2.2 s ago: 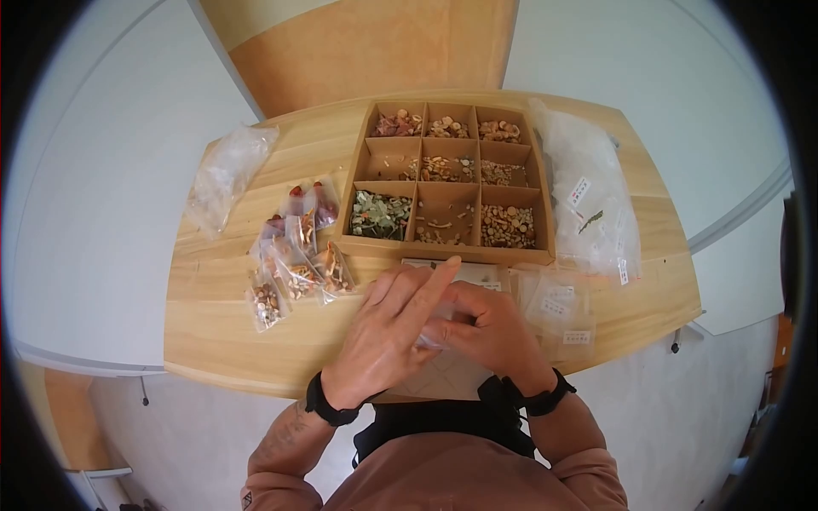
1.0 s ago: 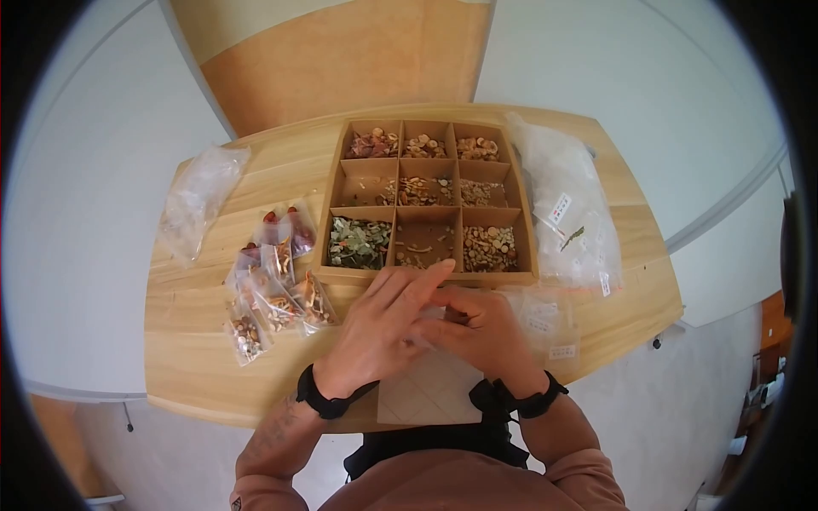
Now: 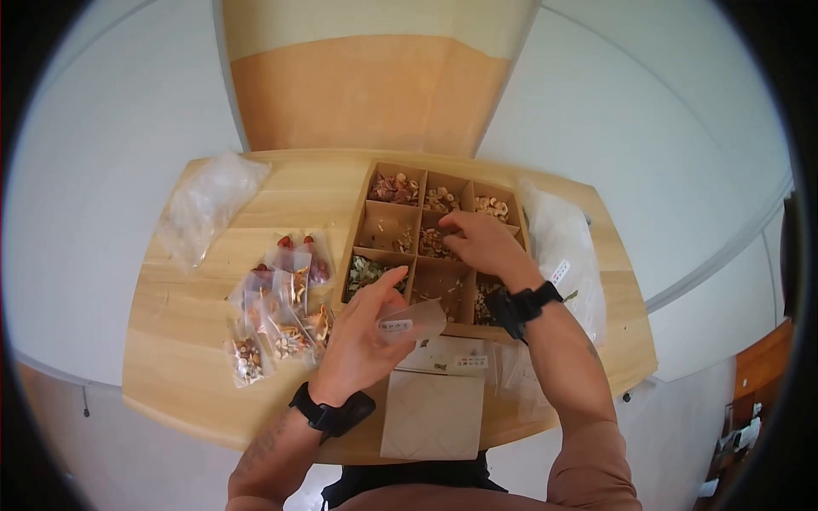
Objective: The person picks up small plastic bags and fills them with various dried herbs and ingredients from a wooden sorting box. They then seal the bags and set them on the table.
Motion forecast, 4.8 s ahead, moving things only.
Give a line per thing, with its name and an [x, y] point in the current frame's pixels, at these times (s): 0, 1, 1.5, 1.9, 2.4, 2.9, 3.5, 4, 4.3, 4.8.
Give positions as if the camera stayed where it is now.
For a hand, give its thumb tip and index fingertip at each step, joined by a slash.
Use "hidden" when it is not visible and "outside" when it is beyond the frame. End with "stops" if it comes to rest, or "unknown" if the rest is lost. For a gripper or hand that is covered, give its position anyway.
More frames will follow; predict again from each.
small clear plastic bag: [412, 322] [411, 319] [410, 318] [409, 318] [407, 317] [408, 313] [453, 262] [468, 246] [452, 233] [441, 240]
handful of dried herb pieces: [433, 241] hidden hidden [436, 246] [445, 230] [460, 223] [465, 216] [468, 219] [481, 221] [504, 224]
left hand: [406, 335]/[400, 269] [406, 334]/[400, 268] [405, 334]/[399, 267] [403, 333]/[398, 269] [402, 330]/[397, 268] [408, 328]/[399, 265] [452, 284]/[449, 243] [471, 265]/[467, 230] [462, 252]/[462, 216] [445, 256]/[432, 219]
right hand: [446, 239]/[445, 221] [418, 244]/[418, 243] [417, 245]/[422, 248] [424, 226]/[427, 238] [443, 203]/[435, 211] [470, 191]/[460, 201] [485, 189]/[478, 194] [479, 205]/[467, 212] [474, 206]/[455, 208] [528, 196]/[515, 195]

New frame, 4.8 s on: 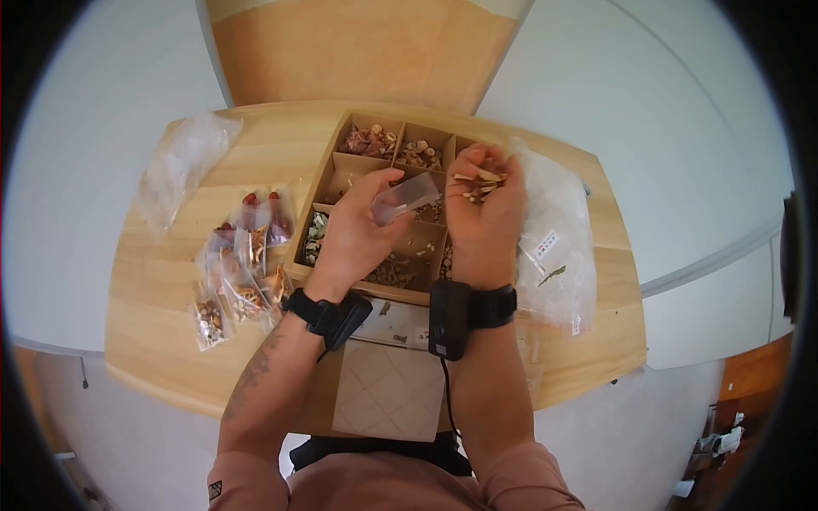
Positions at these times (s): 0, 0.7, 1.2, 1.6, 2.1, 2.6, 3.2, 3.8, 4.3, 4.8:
handful of dried herb pieces: [482, 184] [456, 178] [448, 189] [452, 189] [449, 189] [420, 201] hidden hidden hidden hidden
left hand: [409, 216]/[396, 174] [396, 217]/[393, 168] [394, 222]/[396, 167] [398, 221]/[394, 165] [398, 220]/[393, 163] [396, 219]/[393, 161] [400, 216]/[391, 158] [400, 207]/[383, 153] [399, 217]/[387, 152] [413, 226]/[391, 149]
right hand: [511, 154]/[494, 151] [488, 139]/[464, 144] [484, 149]/[460, 153] [487, 153]/[463, 158] [485, 153]/[460, 159] [482, 151]/[453, 158] [478, 137]/[448, 142] [491, 156]/[476, 152] [423, 178]/[413, 175] [425, 170]/[417, 171]

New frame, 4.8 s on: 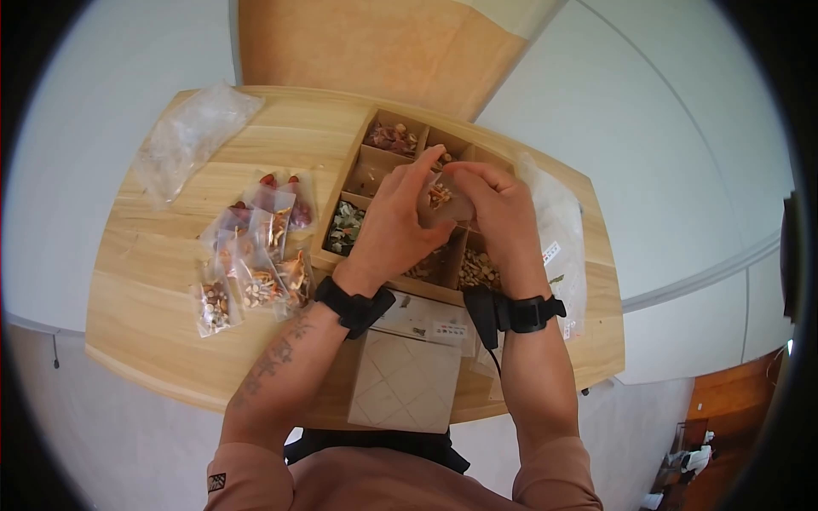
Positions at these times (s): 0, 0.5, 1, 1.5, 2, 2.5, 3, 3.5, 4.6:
small clear plastic bag: [440, 199] [424, 185] [409, 171] [399, 170] [402, 171] [404, 173] [404, 172] [415, 179] [435, 196]
handful of dried herb pieces: hidden hidden [428, 195] hidden hidden hidden [434, 191] [487, 171] [495, 167]
left hand: [448, 223]/[441, 149] [457, 203]/[448, 170] [407, 186]/[389, 128] [410, 180]/[393, 124] [413, 183]/[396, 128] [413, 184]/[396, 130] [412, 184]/[396, 131] [415, 196]/[405, 142] [417, 210]/[421, 149]
right hand: [466, 173]/[454, 172] [497, 170]/[483, 164] [465, 150]/[448, 161] [418, 198]/[417, 190] [409, 202]/[408, 201] [409, 199]/[410, 204] [426, 178]/[423, 190] [499, 149]/[486, 151] [534, 135]/[513, 142]

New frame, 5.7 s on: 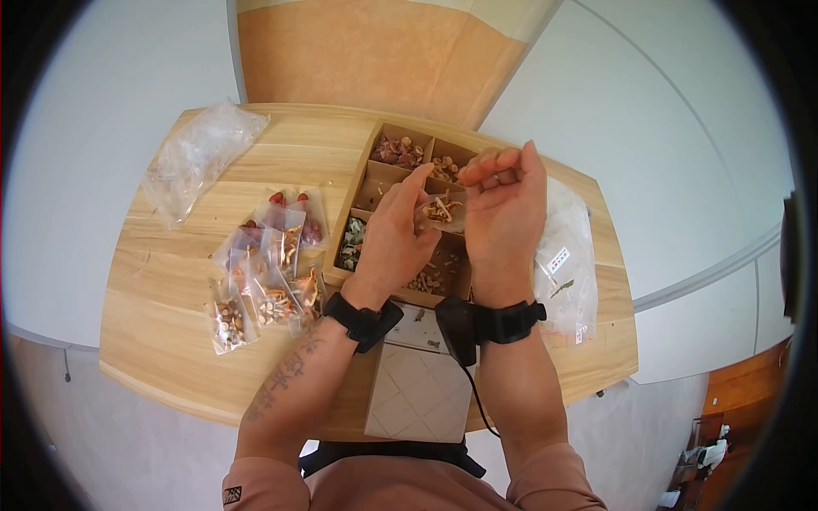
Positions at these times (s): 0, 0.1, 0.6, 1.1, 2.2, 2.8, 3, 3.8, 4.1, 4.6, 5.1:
small clear plastic bag: [442, 210] [443, 209] [440, 201] [439, 212] [459, 230] [465, 230] [472, 243] [465, 281] [445, 297] [377, 342] [308, 367]
left hand: [424, 226]/[428, 164] [426, 224]/[428, 163] [423, 219]/[422, 161] [445, 235]/[436, 164] [449, 250]/[449, 194] [438, 230]/[438, 230] [440, 249]/[441, 254] [461, 310]/[469, 257] [458, 321]/[463, 265] [392, 354]/[385, 330] [324, 366]/[320, 346]
right hand: [532, 149]/[508, 165] [537, 150]/[514, 163] [474, 186]/[461, 187] [460, 197]/[452, 189] [485, 209]/[476, 194] [489, 219]/[484, 210] [495, 224]/[492, 224] [483, 247]/[481, 249] [471, 270]/[468, 271] [404, 319]/[405, 316] [334, 344]/[340, 338]

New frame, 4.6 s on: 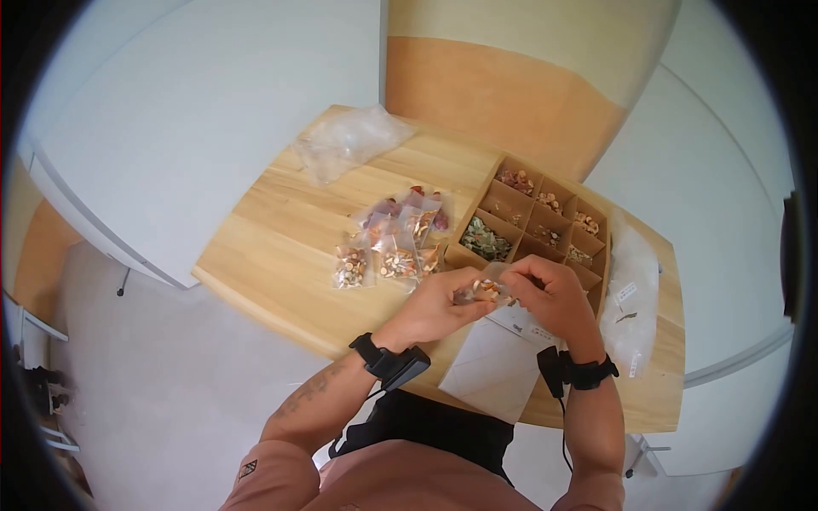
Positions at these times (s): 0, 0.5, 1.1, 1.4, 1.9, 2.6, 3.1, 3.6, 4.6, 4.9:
small clear plastic bag: [487, 289] [433, 294] [419, 298] [351, 234] stops
small clear plastic bag: hidden hidden hidden hidden hidden hidden [588, 356] [583, 362] [605, 329] [607, 307]
left hand: [492, 307]/[490, 290] [438, 302]/[438, 288] [413, 283]/[415, 277] [361, 215]/[364, 221] [372, 216]/[373, 215] [373, 216]/[373, 203] [410, 204]/[413, 200] [528, 292]/[532, 290] [597, 332]/[609, 304] [601, 310]/[611, 288]
right hand: [510, 278]/[509, 280] [456, 281]/[459, 282] [434, 285]/[433, 284] [467, 294]/[467, 292] [519, 314]/[515, 312] [533, 325]/[531, 324] [586, 350]/[584, 339] [592, 377]/[595, 365] [621, 324]/[626, 325] [623, 315]/[619, 315]

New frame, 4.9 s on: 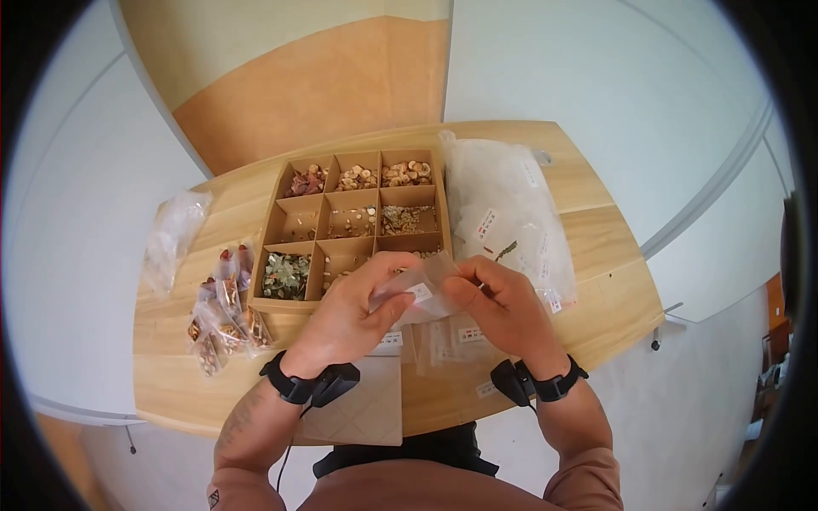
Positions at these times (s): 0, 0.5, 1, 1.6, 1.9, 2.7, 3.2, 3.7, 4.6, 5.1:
small clear plastic bag: [417, 290] [360, 322] [328, 311] [322, 329] [324, 333] [317, 312] [316, 314] [317, 311] [288, 296] [280, 273]
left hand: [409, 299]/[413, 261] [360, 309]/[367, 269] [261, 377]/[264, 371] [301, 378]/[310, 335] [322, 340]/[332, 277] [320, 323]/[309, 262] [317, 320]/[307, 266] [319, 324]/[307, 262] [303, 305]/[274, 245] [284, 288]/[254, 234]
right hand: [451, 286]/[451, 284] [385, 329]/[383, 323] [339, 314]/[347, 314] [328, 317]/[332, 319] [325, 322]/[324, 316] [325, 308]/[334, 308] [326, 304]/[325, 285] [311, 313]/[312, 285] [290, 293]/[296, 277] [293, 195]/[294, 184]

